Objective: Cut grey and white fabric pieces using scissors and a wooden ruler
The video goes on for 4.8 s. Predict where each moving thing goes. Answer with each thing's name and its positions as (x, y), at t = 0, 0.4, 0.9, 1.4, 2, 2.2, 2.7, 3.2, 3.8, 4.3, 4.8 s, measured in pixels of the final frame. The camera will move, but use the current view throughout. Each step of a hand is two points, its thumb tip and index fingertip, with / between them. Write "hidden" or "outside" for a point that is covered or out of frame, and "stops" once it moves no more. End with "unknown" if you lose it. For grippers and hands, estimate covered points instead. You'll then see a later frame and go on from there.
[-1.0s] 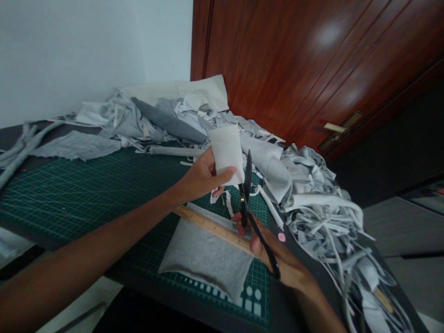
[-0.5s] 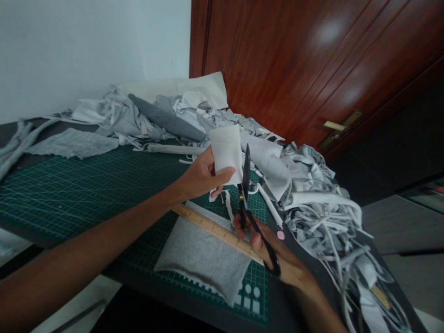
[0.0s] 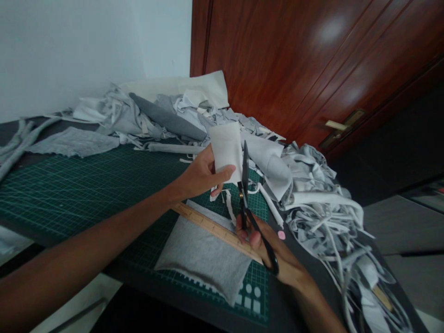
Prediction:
black scissors: (243, 202) (243, 199) (243, 198) (244, 197) (249, 203) (249, 204) (250, 204) (250, 202) (251, 198) (254, 193) (245, 203)
small white fabric piece: (226, 152) (225, 150) (223, 148) (225, 151) (237, 170) (238, 172) (238, 172) (237, 171) (236, 170) (234, 166) (223, 150)
left hand: (243, 175)/(228, 160) (241, 170)/(227, 154) (241, 168)/(227, 151) (241, 169)/(227, 152) (247, 189)/(241, 156) (247, 189)/(242, 155) (248, 191)/(239, 152) (247, 190)/(242, 155) (248, 188)/(242, 157) (246, 177)/(242, 160) (235, 151)/(227, 150)
right hand: (252, 234)/(237, 234) (251, 231)/(243, 237) (242, 229)/(245, 240) (243, 227)/(250, 239) (251, 223)/(244, 232) (249, 222)/(241, 229) (250, 223)/(241, 229) (249, 221)/(245, 234) (247, 221)/(249, 235) (247, 218)/(255, 234) (247, 236)/(234, 225)

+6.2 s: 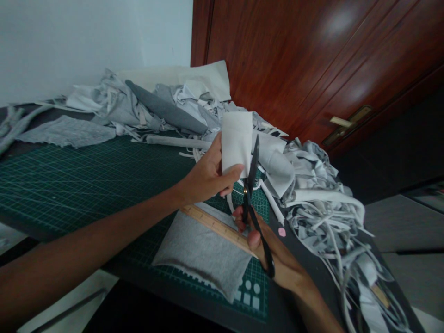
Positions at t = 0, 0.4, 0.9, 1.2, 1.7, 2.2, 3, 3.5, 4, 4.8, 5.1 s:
small white fabric piece: (237, 144) (235, 142) (231, 139) (230, 138) (228, 138) (230, 142) (236, 152) (238, 154) stops
left hand: (256, 171)/(241, 145) (253, 169)/(239, 145) (250, 166)/(238, 139) (247, 164)/(236, 137) (246, 162)/(234, 139) (245, 166)/(235, 146) (249, 175)/(243, 156) (249, 177)/(244, 162) (250, 179)/(244, 166) (251, 179)/(243, 168) (251, 180)/(243, 169)
right hand: (249, 232)/(231, 219) (245, 230)/(233, 223) (249, 231)/(245, 235) (245, 229)/(246, 237) (241, 226)/(250, 240) (244, 224)/(248, 239) (248, 222)/(248, 234) stops

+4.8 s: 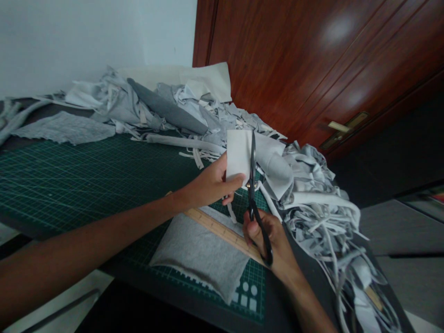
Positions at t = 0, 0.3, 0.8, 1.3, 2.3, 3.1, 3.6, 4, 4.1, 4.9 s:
black scissors: (250, 193) (252, 193) (252, 193) (252, 192) (254, 191) (286, 182) (275, 187) (250, 200) (249, 200) (243, 201)
small white fabric piece: (239, 157) (240, 158) (240, 158) (241, 159) (241, 160) (240, 171) (232, 175) (231, 180) (227, 177) (229, 183)
left hand: (250, 181)/(243, 169) (251, 182)/(243, 171) (251, 181)/(243, 171) (250, 183)/(243, 175) (249, 185)/(242, 177) (243, 170)/(251, 171) (244, 169)/(240, 170) (240, 163)/(232, 179) (237, 162)/(227, 177) (243, 171)/(236, 177)
right hand: (249, 224)/(247, 235) (251, 223)/(247, 234) (250, 224)/(249, 235) (251, 224)/(249, 233) (247, 222)/(252, 236) (262, 201)/(261, 210) (264, 212)/(257, 219) (255, 230)/(234, 226) unknown

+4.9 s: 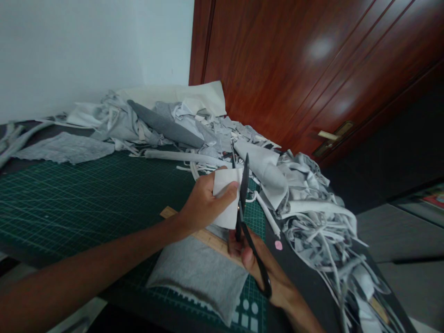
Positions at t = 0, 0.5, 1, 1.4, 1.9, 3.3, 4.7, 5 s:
black scissors: (240, 215) (241, 213) (240, 214) (240, 210) (242, 207) (248, 205) (238, 214) (238, 214)
right hand: (244, 250)/(225, 239) (243, 249)/(228, 243) (245, 248)/(231, 250) (242, 249)/(235, 257) (232, 243)/(239, 256) (239, 231)/(237, 234) (243, 251)/(238, 262) (241, 252)/(237, 263)

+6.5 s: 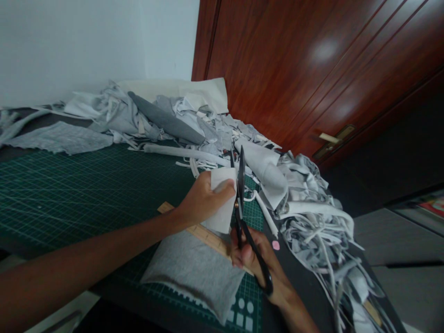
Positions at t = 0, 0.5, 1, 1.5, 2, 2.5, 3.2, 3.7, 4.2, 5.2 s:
black scissors: (238, 212) (238, 212) (250, 205) (238, 213) (240, 209) (238, 213) stops
right hand: (245, 249)/(243, 257) (243, 248)/(242, 259) (252, 236)/(238, 247) (245, 251)/(231, 256) (234, 244)/(234, 262) (244, 252)/(232, 259) (244, 250)/(231, 261) (242, 250)/(233, 262) (238, 252)/(227, 260) (231, 247)/(232, 264)

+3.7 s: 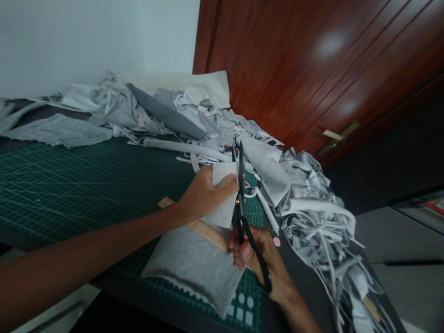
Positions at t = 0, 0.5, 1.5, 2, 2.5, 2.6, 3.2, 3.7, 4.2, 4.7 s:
small white fabric piece: (224, 194) (224, 195) (225, 197) (225, 193) (224, 186) (224, 184) (222, 178) stops
left hand: (237, 179)/(233, 184) (236, 180)/(233, 184) (238, 182)/(232, 184) (239, 181)/(234, 185) (236, 178)/(233, 179) (236, 177)/(233, 175) (233, 172)/(230, 168) (234, 173)/(232, 168) (233, 173)/(227, 175) (232, 172)/(228, 177)
right hand: (244, 246)/(234, 258) (240, 248)/(228, 255) (232, 243)/(232, 259) (239, 241)/(236, 253) (243, 242)/(228, 243) (243, 244)/(228, 245) (240, 246)/(228, 249) (239, 246)/(229, 253) (235, 247)/(230, 256) (241, 247)/(234, 256)

